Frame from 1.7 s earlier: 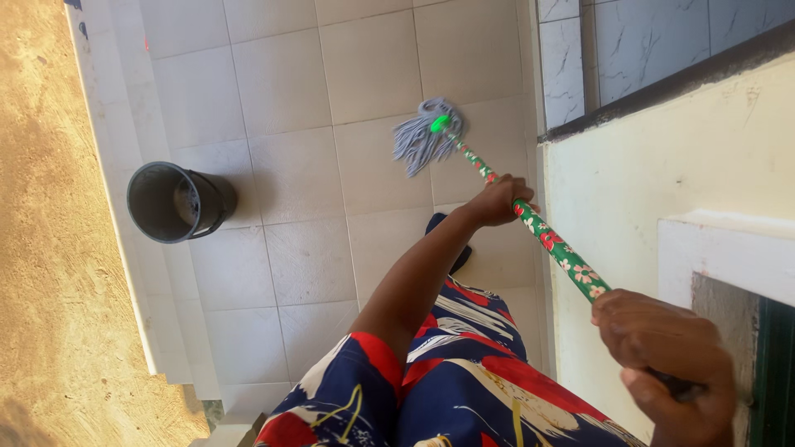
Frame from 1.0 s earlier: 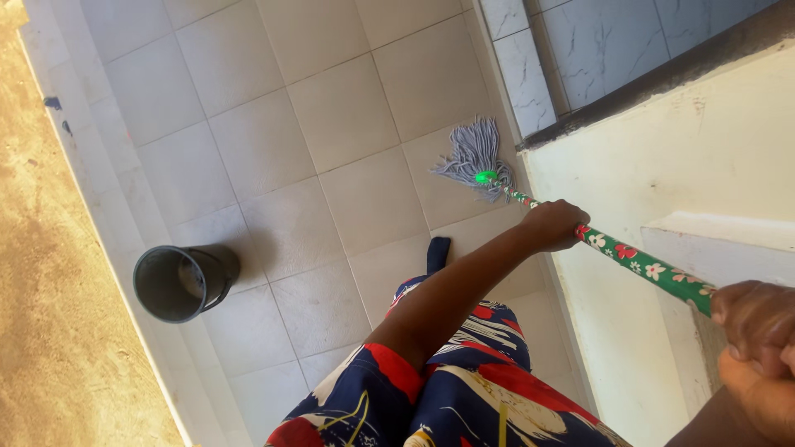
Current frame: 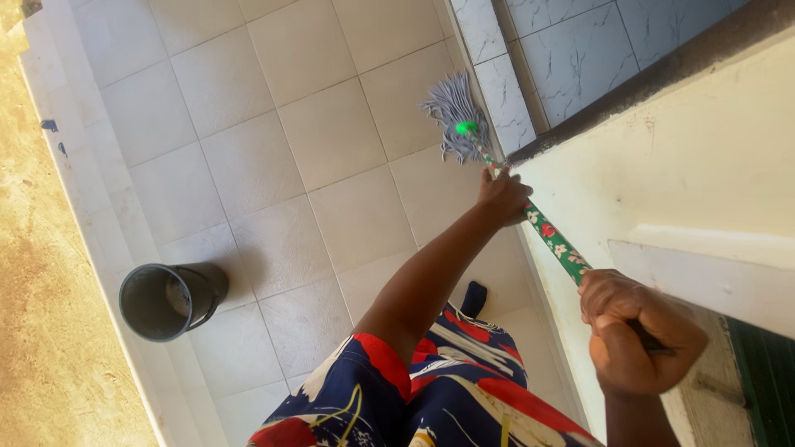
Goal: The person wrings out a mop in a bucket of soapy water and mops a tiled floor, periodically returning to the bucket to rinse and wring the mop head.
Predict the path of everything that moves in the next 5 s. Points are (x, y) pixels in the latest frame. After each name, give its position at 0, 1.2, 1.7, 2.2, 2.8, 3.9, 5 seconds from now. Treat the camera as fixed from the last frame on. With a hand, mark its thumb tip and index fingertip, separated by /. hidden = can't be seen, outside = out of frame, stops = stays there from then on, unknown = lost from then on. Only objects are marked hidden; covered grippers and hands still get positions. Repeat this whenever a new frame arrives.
string mop with green floral handle: (496, 169) (481, 301) (547, 259) (522, 246) (512, 201) (458, 205) (538, 245)
left hand: (527, 215)/(523, 198) (514, 287)/(511, 287) (586, 260)/(580, 262) (571, 253)/(565, 255) (566, 215)/(554, 218) (517, 218)/(509, 214) (618, 285)/(599, 268)
right hand: (612, 316)/(611, 330) (770, 425)/(775, 432) outside outside (681, 389)/(709, 393) (670, 361)/(685, 370) unknown

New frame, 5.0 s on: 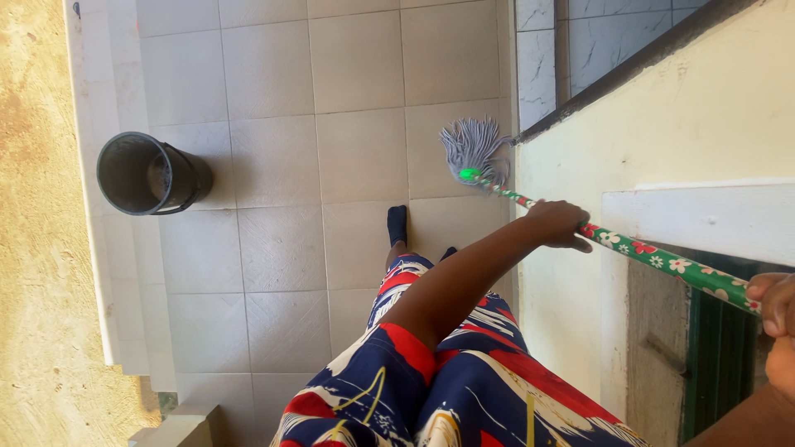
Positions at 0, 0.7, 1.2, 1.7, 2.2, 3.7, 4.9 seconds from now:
string mop with green floral handle: (525, 202) (459, 218) (534, 206) (440, 199) (274, 186) (230, 127) (155, 118)
left hand: (589, 252)/(575, 236) (495, 240)/(489, 236) (579, 240)/(569, 235) (491, 233)/(484, 225) (351, 202)/(348, 198) (326, 148)/(323, 148) (250, 129)/(248, 125)

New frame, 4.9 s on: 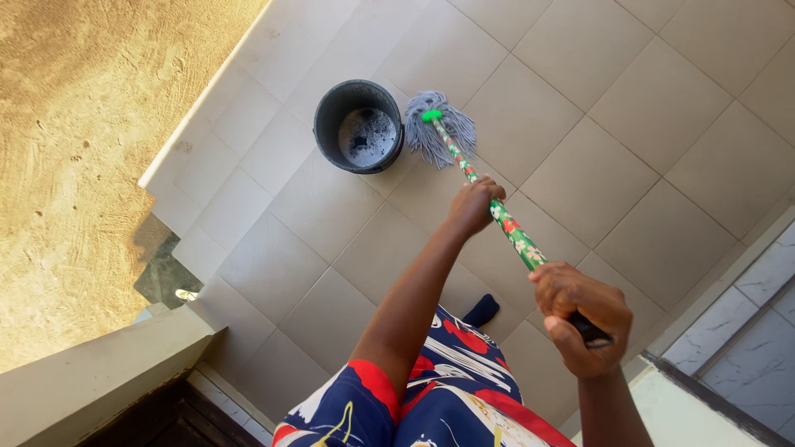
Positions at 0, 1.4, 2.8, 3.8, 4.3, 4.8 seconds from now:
string mop with green floral handle: (471, 175) (437, 165) (486, 272) (529, 289) (493, 221) (583, 277)
left hand: (497, 206)/(500, 204) (502, 195)/(489, 197) (527, 298)/(526, 295) (581, 335)/(579, 331) (508, 252)/(511, 248) (583, 315)/(587, 308)
right hand: (555, 325)/(569, 327) (540, 262)/(541, 267) outside outside (565, 415)/(574, 426) outside

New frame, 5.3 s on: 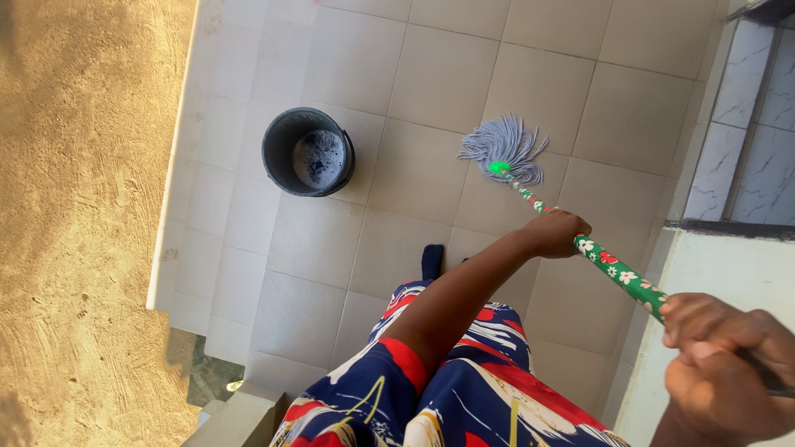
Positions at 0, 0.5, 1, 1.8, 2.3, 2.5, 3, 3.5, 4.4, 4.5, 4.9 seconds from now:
string mop with green floral handle: (540, 207) (453, 213) (473, 248) (618, 277) (502, 248) (487, 242) (633, 288) (614, 287) (627, 236) (651, 241) (696, 262)
left hand: (579, 252)/(570, 245) (490, 242)/(481, 238) (514, 262)/(495, 265) (627, 308)/(619, 304) (506, 271)/(504, 269) (498, 262)/(487, 261) (653, 326)/(631, 317) (636, 329)/(627, 325) (617, 274)/(599, 269) (637, 281)/(621, 276) (664, 307)/(656, 299)
right hand: (704, 350)/(704, 359) (621, 336)/(626, 341) (662, 378)/(678, 385) outside (663, 419)/(680, 419) (627, 397)/(645, 397) outside outside outside outside outside

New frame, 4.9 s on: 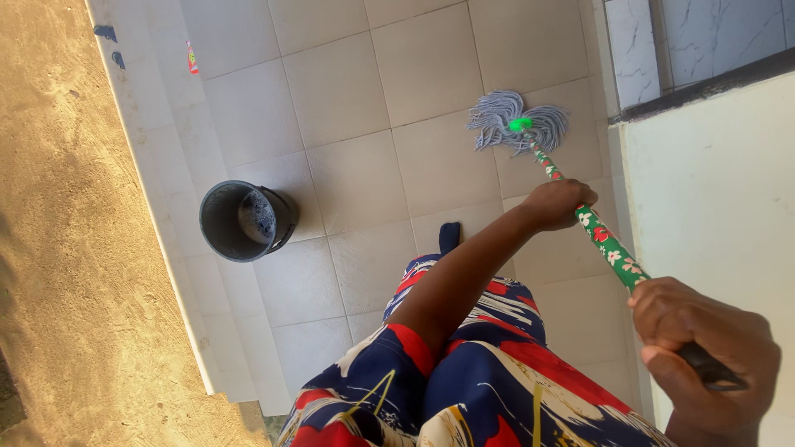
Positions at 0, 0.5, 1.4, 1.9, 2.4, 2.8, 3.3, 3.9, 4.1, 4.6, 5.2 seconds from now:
string mop with green floral handle: (554, 174) (455, 173) (554, 242) (644, 231) (696, 257) (665, 180) (670, 164) (657, 173) (663, 184) (713, 244) (752, 294)
left hand: (587, 217)/(576, 212) (501, 196)/(488, 194) (586, 253)/(570, 254) (629, 248)/(624, 242) (704, 294)/(674, 284) (649, 220)/(636, 216) (648, 221)/(633, 208) (636, 216)/(627, 210) (644, 230)/(625, 220) (690, 274)/(667, 264) (731, 314)/(714, 306)
right hand: (644, 359)/(676, 362) (590, 319)/(615, 320) outside outside outside outside outside (767, 367)/outside (777, 376)/outside outside outside

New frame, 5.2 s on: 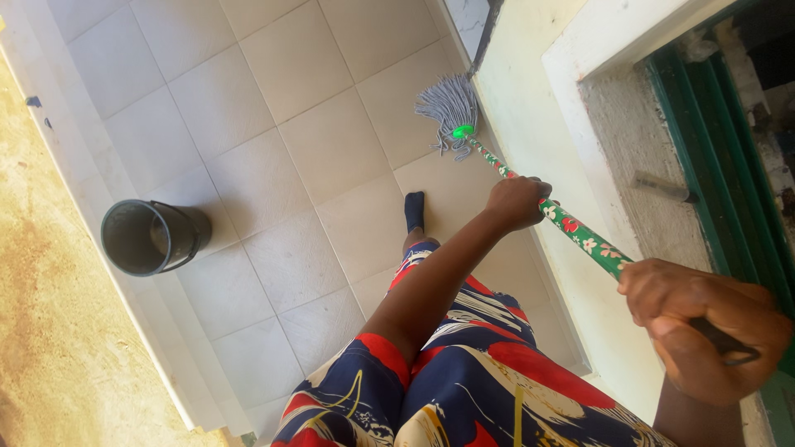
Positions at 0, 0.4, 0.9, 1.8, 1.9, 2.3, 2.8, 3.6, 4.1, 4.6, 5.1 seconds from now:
string mop with green floral handle: (507, 174) (464, 198) (428, 199) (537, 193) (531, 180) (512, 162) (548, 187) (512, 154) (526, 189) (442, 219) (446, 181)
left hand: (549, 207)/(536, 205) (509, 221)/(506, 219) (472, 212)/(469, 214) (562, 219)/(562, 219) (556, 210)/(559, 210) (528, 191)/(527, 193) (563, 215)/(568, 215) (524, 183)/(525, 179) (566, 218)/(566, 220) (483, 234)/(480, 233) (496, 203)/(485, 205)
right hand: (657, 315)/(669, 331) (678, 333)/(685, 344) (697, 315)/(691, 331) (717, 392)/(714, 399) (708, 369)/(712, 377) (633, 329)/(637, 340) (759, 354)/(749, 375) (637, 298)/(635, 320) (793, 341)/(780, 356) (663, 316)/(655, 334) (632, 318)/(638, 335)

